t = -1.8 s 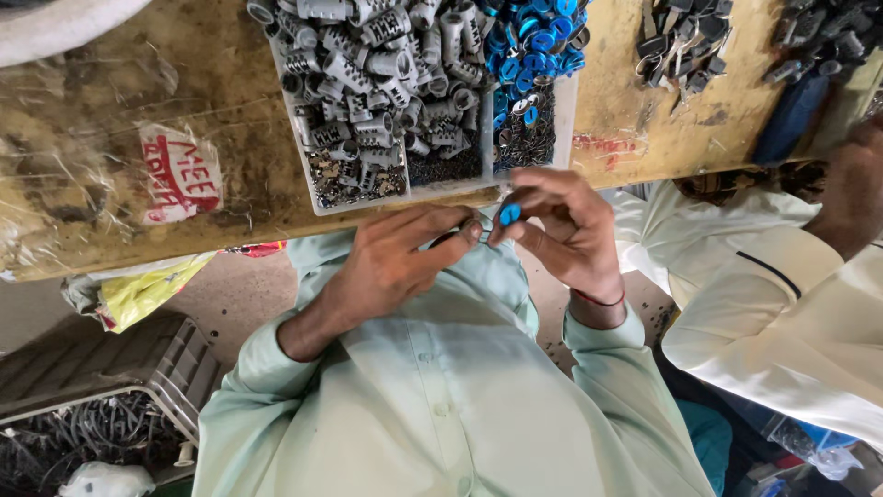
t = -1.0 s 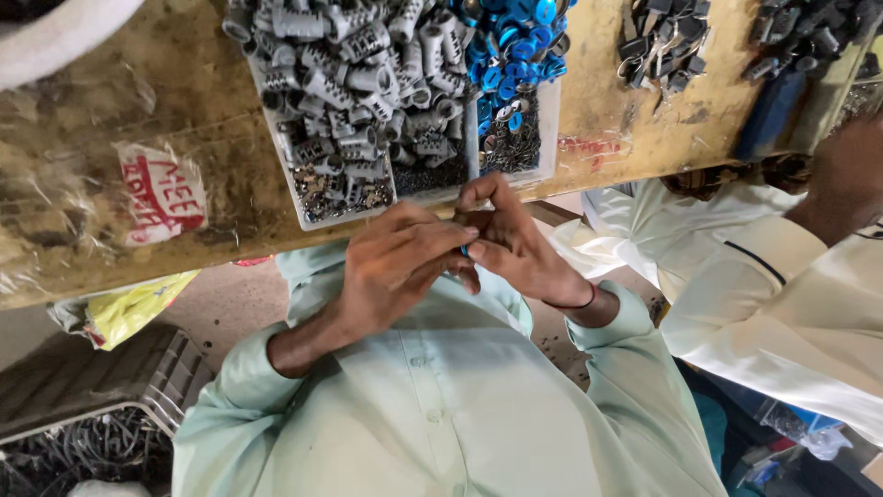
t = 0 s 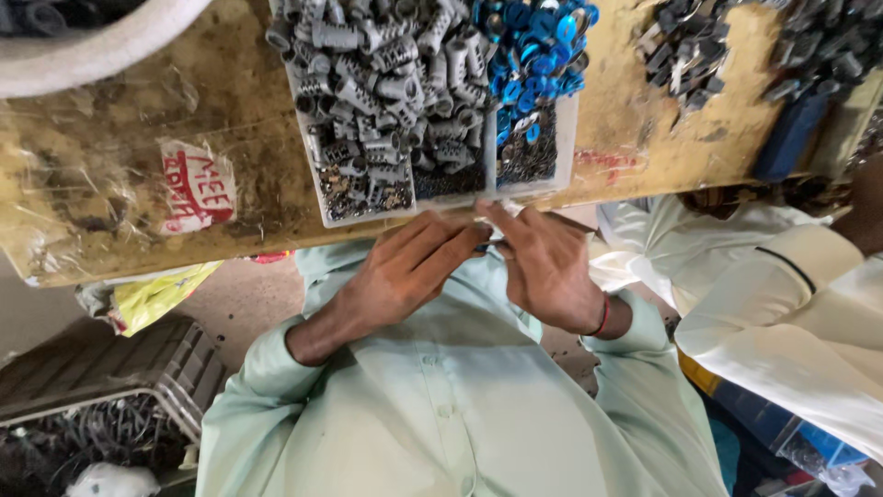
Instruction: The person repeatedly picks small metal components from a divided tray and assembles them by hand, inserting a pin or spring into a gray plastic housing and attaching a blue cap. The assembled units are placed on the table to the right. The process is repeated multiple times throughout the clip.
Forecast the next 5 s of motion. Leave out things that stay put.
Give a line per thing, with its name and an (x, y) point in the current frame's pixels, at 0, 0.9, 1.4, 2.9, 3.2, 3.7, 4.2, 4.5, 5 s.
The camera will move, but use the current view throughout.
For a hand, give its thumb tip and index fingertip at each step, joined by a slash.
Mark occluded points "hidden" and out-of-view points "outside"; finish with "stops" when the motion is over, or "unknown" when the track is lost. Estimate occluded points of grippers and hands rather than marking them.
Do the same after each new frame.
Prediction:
blue round cap: (481, 246) (499, 244) (636, 78) stops
black-headed keys on a ring: (497, 232) (512, 217) (629, 109) stops
left hand: (457, 256)/(480, 226) (489, 252)/(498, 222) (361, 209)/(349, 186) (451, 214)/(451, 202) (489, 215)/(483, 195) (484, 216)/(479, 197) (476, 210)/(472, 188) (473, 216)/(472, 202) (476, 225)/(477, 210)
right hand: (509, 241)/(496, 203) (526, 249)/(506, 196) (582, 154)/(580, 138) (524, 193)/(508, 208) (512, 197)/(503, 200) (506, 205)/(498, 210) (491, 205)/(494, 201) (500, 199)/(494, 189) (549, 160)/(558, 149)

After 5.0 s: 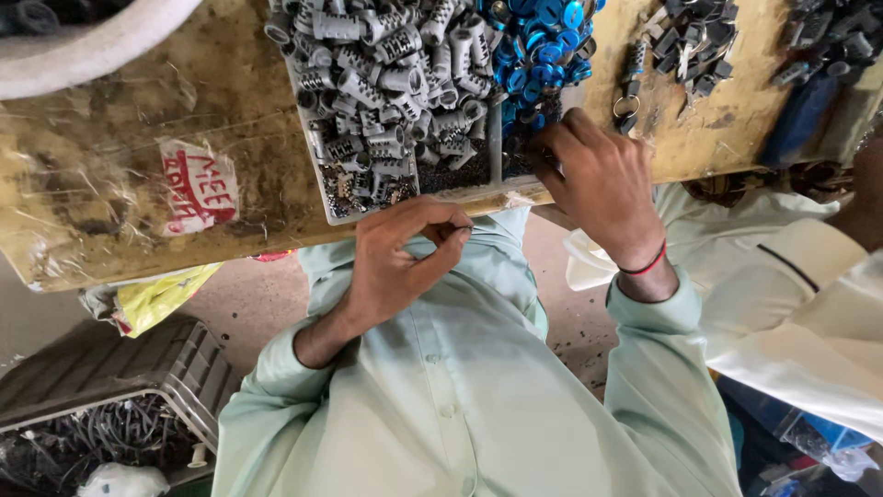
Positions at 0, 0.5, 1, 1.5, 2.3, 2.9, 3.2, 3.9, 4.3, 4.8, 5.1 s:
gray lock cylinder: hidden hidden hidden hidden hidden (461, 202) (472, 224) (467, 229) (467, 222) (478, 229) (475, 229)
left hand: (461, 234)/(462, 218) (474, 226)/(476, 213) (459, 226)/(466, 214) (460, 227)/(462, 213) (457, 244)/(465, 235) (459, 248)/(463, 239) (449, 253)/(457, 249) (454, 241)/(442, 243) (456, 240)/(446, 241) (458, 235)/(453, 232) (458, 232)/(448, 233)
right hand: (539, 161)/(548, 149) (518, 193)/(527, 188) (483, 219)/(493, 211) (477, 224)/(485, 215) (474, 240)/(480, 220) (480, 207)/(483, 191) (471, 228)/(470, 211) (475, 225)/(461, 214) (483, 225)/(464, 220) (492, 221)/(474, 210) (490, 225)/(479, 218)

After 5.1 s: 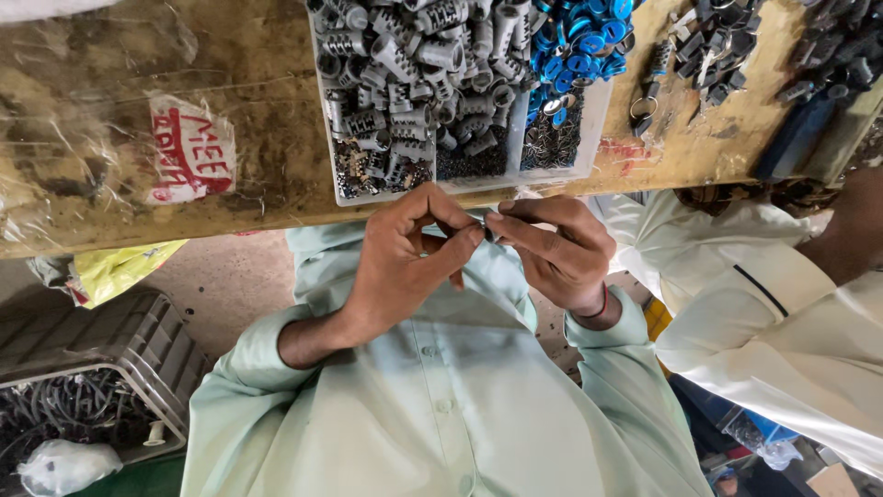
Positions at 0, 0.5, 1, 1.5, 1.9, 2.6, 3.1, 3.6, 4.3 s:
gray lock cylinder: (660, 57) (660, 57) (660, 57) (660, 57) (660, 57) (658, 79) (574, 121) (457, 180) hidden
blue round cap: (655, 73) (655, 73) (655, 73) (655, 73) (655, 73) (655, 100) (573, 140) (466, 185) hidden
black-headed keys on a ring: (643, 109) (643, 109) (643, 109) (643, 109) (643, 109) (654, 129) (561, 203) (505, 203) hidden
blue round cap: hidden hidden hidden (510, 222) (490, 231) (495, 236) (512, 231) (500, 229) hidden
left hand: (475, 233)/(464, 233) (478, 237)/(474, 233) (476, 258)/(483, 241) (462, 252)/(481, 240) (462, 251)/(465, 246) (489, 249)/(493, 222) (501, 240)/(512, 211) (493, 242)/(491, 213) (365, 191)/(359, 167)
right hand: (503, 226)/(497, 221) (500, 231)/(497, 227) (560, 136)/(574, 118) (525, 228)/(520, 207) (500, 237)/(503, 205) (653, 138)/(683, 112) (563, 220)/(610, 197) (483, 270)/(532, 220) (487, 176)/(490, 163)

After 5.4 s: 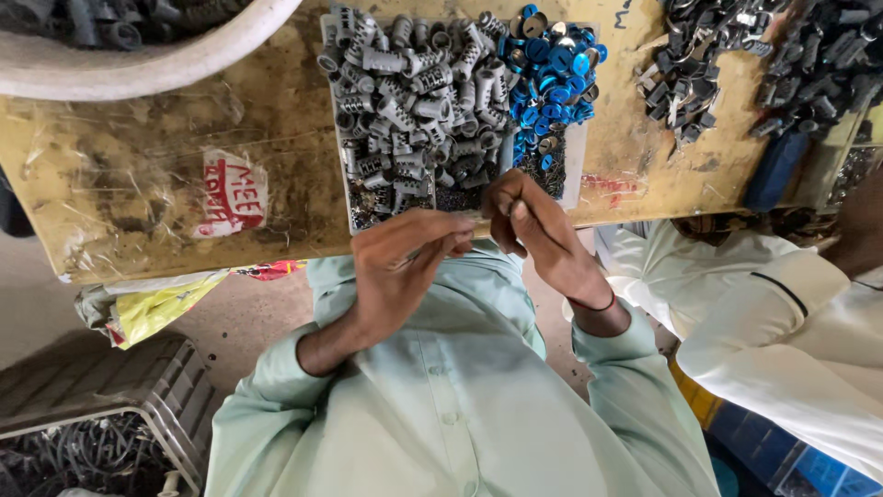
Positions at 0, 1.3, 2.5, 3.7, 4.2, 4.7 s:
left hand: (456, 230)/(467, 215) (471, 245)/(481, 231) (458, 265)/(465, 252) (460, 249)/(465, 238) (461, 241)/(469, 224) (460, 236)/(464, 221)
right hand: (518, 203)/(503, 215) (490, 233)/(485, 241) (479, 260)/(467, 261) unknown

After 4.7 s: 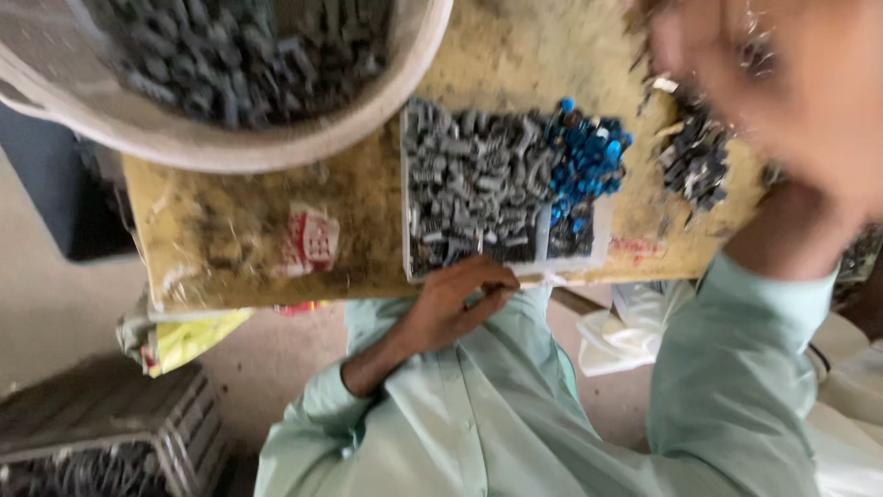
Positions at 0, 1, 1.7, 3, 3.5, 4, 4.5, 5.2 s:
gray lock cylinder: hidden hidden hidden (528, 274) (527, 291) (522, 299) stops
left hand: (506, 294)/(510, 281) (514, 293)/(517, 288) (521, 298)/(523, 285) (515, 316)/(520, 306) (508, 306)/(512, 302) (511, 306)/(505, 305) (508, 312)/(499, 313) (523, 330)/(528, 320)
right hand: (656, 81)/(658, 64) (535, 305)/(549, 300) (529, 297)/(542, 290) (537, 282)/(543, 275) (532, 294)/(535, 276) (530, 292)/(522, 284) (543, 305)/(523, 299) (585, 249)/(588, 228)

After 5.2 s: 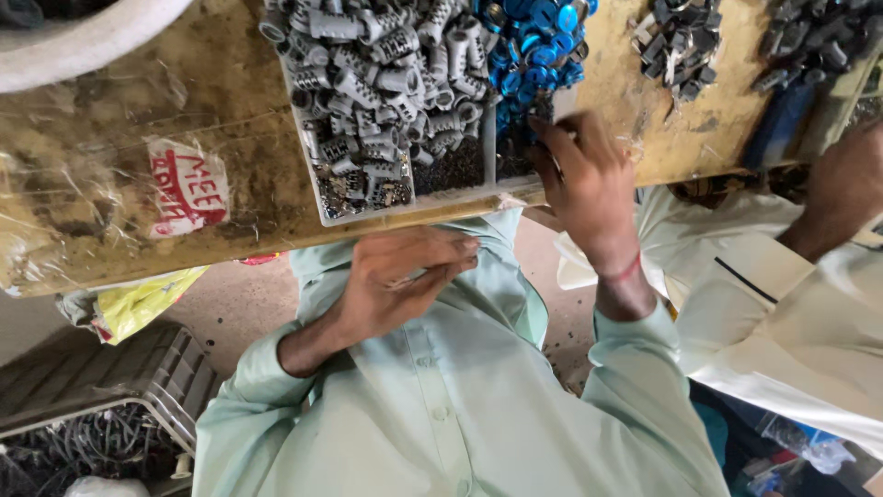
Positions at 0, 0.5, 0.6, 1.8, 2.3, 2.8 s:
blue round cap: hidden (532, 208) (525, 212) (480, 241) (480, 228) (487, 236)
black-headed keys on a ring: hidden hidden hidden hidden (639, 137) (505, 225)
left hand: (464, 265)/(466, 254) (446, 261)/(471, 235) (452, 253)/(471, 232) (476, 245)/(478, 226) (474, 240)/(475, 215) (469, 248)/(474, 217)
right hand: (540, 156)/(541, 128) (534, 208)/(542, 194) (529, 211)/(530, 199) (676, 19)/outside (694, 129)/(690, 124) (514, 240)/(500, 189)

